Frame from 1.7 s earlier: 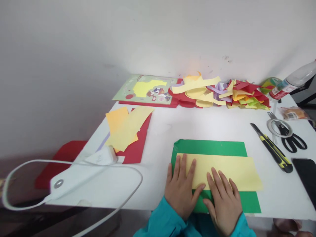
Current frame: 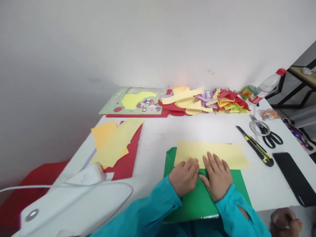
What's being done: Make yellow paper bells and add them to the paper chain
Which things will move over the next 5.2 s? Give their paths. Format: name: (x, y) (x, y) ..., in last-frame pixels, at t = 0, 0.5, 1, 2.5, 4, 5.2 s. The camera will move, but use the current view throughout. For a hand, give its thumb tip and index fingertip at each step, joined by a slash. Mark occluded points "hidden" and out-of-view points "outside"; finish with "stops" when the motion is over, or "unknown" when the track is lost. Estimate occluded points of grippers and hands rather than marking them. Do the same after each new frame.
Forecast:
pale yellow rectangular paper strip: (210, 155) (209, 152) (209, 151) (202, 133) (202, 131) (203, 135)
left hand: (197, 173)/(199, 166) (195, 170)/(197, 162) (203, 163)/(205, 147) (199, 141)/(200, 130) (199, 142)/(201, 130) (201, 141)/(201, 130)
right hand: (202, 172)/(203, 157) (200, 167)/(199, 156) (204, 167)/(202, 157) (229, 132)/(227, 130) (228, 130)/(227, 128) (213, 148)/(217, 133)

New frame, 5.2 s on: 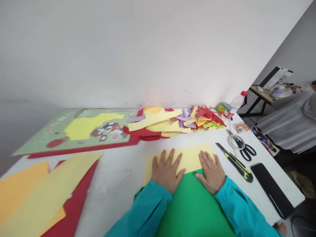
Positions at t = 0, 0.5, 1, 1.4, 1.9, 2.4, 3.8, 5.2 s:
pale yellow rectangular paper strip: (184, 161) (183, 162) (182, 161) (182, 162) (184, 161) (182, 153) stops
left hand: (182, 168)/(181, 153) (185, 169)/(181, 153) (184, 168)/(181, 153) (186, 170)/(182, 153) (186, 171)/(183, 154) (185, 161)/(181, 146) (170, 165)/(174, 153) (131, 177)/(143, 159)
right hand: (196, 174)/(199, 154) (194, 177)/(197, 156) (187, 166)/(186, 150) (190, 166)/(189, 150) (191, 167)/(191, 150) (189, 159)/(187, 144) (205, 157)/(199, 143) (218, 155)/(206, 140)

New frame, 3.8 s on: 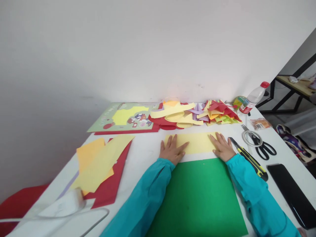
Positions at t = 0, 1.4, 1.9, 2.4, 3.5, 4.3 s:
pale yellow rectangular paper strip: (195, 144) (195, 144) (197, 145) (193, 143) (208, 134) (184, 144)
left hand: (183, 152)/(187, 143) (152, 157)/(162, 144) (188, 157)/(190, 156) (195, 153)/(196, 153) (170, 143)/(174, 141) (185, 151)/(189, 151)
right hand: (215, 150)/(210, 136) (230, 149)/(218, 134) (206, 153)/(203, 146) (196, 153)/(193, 153) (212, 143)/(206, 140) (206, 148)/(201, 146)

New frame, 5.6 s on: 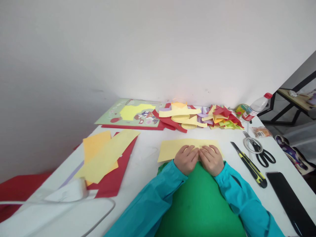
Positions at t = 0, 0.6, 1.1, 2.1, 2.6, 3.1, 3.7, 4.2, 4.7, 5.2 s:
pale yellow rectangular paper strip: (191, 148) (199, 141) (204, 138) (194, 148) (181, 140) (189, 147) (188, 147) (178, 142) (188, 149) (199, 139)
left hand: (197, 155)/(201, 154) (188, 149)/(192, 148) (180, 145)/(186, 142) (195, 155)/(200, 154) (182, 146)/(186, 145) (193, 153)/(197, 151) (192, 153)/(198, 152) (184, 147)/(189, 146) (197, 156)/(201, 155) (186, 148)/(192, 147)
right hand: (201, 155)/(197, 153) (212, 149)/(208, 145) (220, 145)/(215, 140) (203, 156)/(198, 153) (221, 144)/(218, 140) (201, 155)/(197, 151) (206, 154)/(201, 150) (221, 144)/(217, 140) (202, 155)/(198, 153) (216, 147)/(211, 142)

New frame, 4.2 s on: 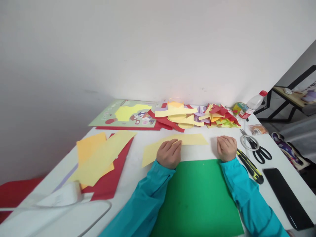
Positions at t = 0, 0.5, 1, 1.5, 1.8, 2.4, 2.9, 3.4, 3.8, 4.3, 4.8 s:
pale yellow rectangular paper strip: (175, 142) (185, 149) (195, 139) (200, 135) (196, 140) (184, 150) (177, 143) (180, 147) (187, 149) (195, 139) (200, 135)
left hand: (181, 147)/(186, 145) (194, 155)/(198, 154) (183, 147)/(188, 146) (171, 141)/(176, 138) (187, 150)/(189, 147) (191, 154)/(196, 152) (182, 148)/(188, 146) (188, 153)/(193, 150) (194, 156)/(199, 154) (182, 147)/(187, 146) (174, 143)/(179, 141)
right hand: (217, 142)/(214, 139) (199, 154)/(195, 152) (213, 146)/(208, 141) (221, 143)/(215, 137) (214, 146)/(209, 141) (202, 154)/(198, 150) (214, 145)/(211, 142) (200, 153)/(197, 148) (201, 155)/(195, 152) (213, 146)/(207, 142) (219, 144)/(213, 138)

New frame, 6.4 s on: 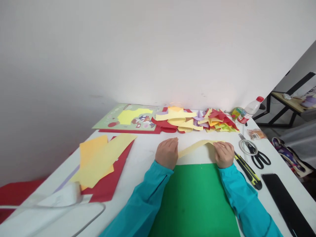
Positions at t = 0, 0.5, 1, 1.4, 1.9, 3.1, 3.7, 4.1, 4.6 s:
pale yellow rectangular paper strip: (198, 144) (196, 144) (196, 145) (196, 144) (196, 144) (197, 145) (202, 139) (193, 147) (193, 150)
left hand: (178, 144)/(181, 140) (192, 157)/(190, 150) (184, 134)/(183, 131) (178, 130)/(180, 130) (188, 138)/(189, 136) (189, 153)/(193, 151) (175, 146)/(179, 142) (191, 155)/(193, 153) (192, 157)/(196, 156)
right hand: (216, 148)/(212, 144) (213, 150)/(209, 145) (209, 152)/(205, 148) (210, 151)/(205, 147) (210, 151)/(205, 147) (206, 153)/(201, 150) (217, 146)/(212, 143) (206, 154)/(200, 151) (199, 158)/(194, 154)

